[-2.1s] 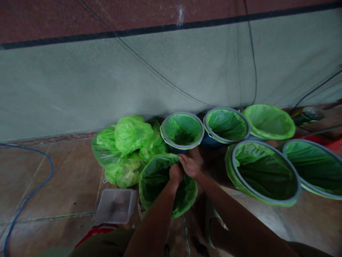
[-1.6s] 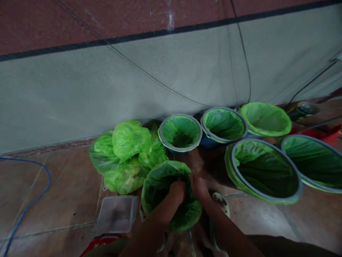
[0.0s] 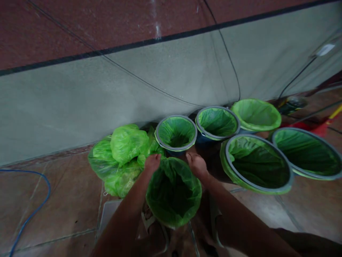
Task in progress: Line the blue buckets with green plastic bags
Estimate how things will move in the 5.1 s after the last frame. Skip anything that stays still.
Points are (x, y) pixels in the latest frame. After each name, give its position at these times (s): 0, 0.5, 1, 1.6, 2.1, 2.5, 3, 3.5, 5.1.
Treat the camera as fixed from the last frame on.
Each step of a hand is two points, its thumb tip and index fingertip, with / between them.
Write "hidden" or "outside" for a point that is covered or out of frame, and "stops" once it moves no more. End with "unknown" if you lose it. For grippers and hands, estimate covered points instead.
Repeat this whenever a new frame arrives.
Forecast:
blue bucket: (174, 193) (174, 195) (173, 192) (175, 193) (175, 187) (181, 188) (181, 188) (175, 191) (176, 195)
green plastic bag: (174, 192) (174, 194) (173, 191) (175, 192) (175, 186) (181, 186) (181, 187) (175, 190) (176, 194)
left hand: (160, 155)/(160, 160) (165, 164)/(166, 160) (166, 167)/(160, 153) (165, 163)/(165, 161) (160, 164)/(156, 153) (166, 156)/(167, 155) (168, 163)/(167, 162) (158, 160)/(153, 154) unknown
right hand: (188, 156)/(187, 158) (178, 163)/(176, 162) (191, 172)/(194, 167) (171, 160)/(172, 162) (191, 165)/(191, 164) (196, 160)/(198, 159) (181, 159)/(181, 158) (195, 174)/(198, 170) (173, 163)/(171, 156)

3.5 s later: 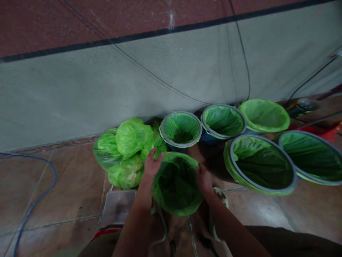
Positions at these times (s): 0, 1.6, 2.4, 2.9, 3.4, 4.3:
blue bucket: (177, 185) (179, 189) (180, 189) (187, 200) stops
gray plastic rim ring: (262, 163) (262, 163) (262, 163) (262, 164) (255, 161) (196, 199)
right hand: (198, 170)/(200, 167) (177, 157)/(174, 151) (198, 158)/(195, 156) (233, 164)/(234, 163) (236, 181)/(228, 177) (224, 194)/(229, 179)

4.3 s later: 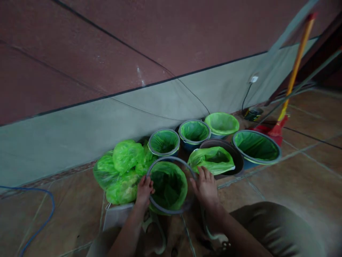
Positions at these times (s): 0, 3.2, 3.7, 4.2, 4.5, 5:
blue bucket: (167, 188) (167, 185) (168, 186) (176, 166) stops
gray plastic rim ring: (171, 186) (167, 186) (165, 178) stops
green plastic bag: (212, 160) (212, 160) (213, 156) (211, 160) (226, 160) (227, 161)
right hand: (191, 180)/(195, 170) (180, 173)/(179, 162) (205, 158)/(205, 161) (226, 156)/(222, 156) (255, 160)/(248, 158) (224, 147)/(221, 141)

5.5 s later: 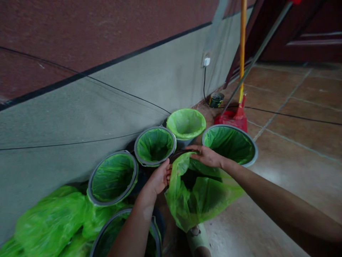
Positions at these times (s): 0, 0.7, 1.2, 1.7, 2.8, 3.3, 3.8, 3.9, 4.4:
green plastic bag: (200, 191) (196, 184) (196, 187) (197, 187) (196, 186) (197, 187) (196, 189) (195, 188) (192, 182)
dark brown bucket: (198, 182) (195, 185) (195, 188) (196, 188) (195, 188) (196, 188) (194, 191) (194, 190) (190, 184)
left hand: (170, 159)/(178, 168) (165, 159)/(166, 164) (165, 173)/(166, 176) (176, 165)/(173, 156) (186, 161)/(188, 152) (196, 146)/(196, 147) (194, 147)/(194, 146) (190, 149)/(190, 147) (184, 214)/(182, 211)
right hand: (189, 156)/(184, 150) (187, 146)/(185, 145) (198, 148)/(195, 146) (216, 165)/(213, 169) (214, 167)/(213, 175) (223, 169)/(216, 172) (222, 180)/(219, 179) (223, 182)/(219, 183) (227, 200)/(226, 196)

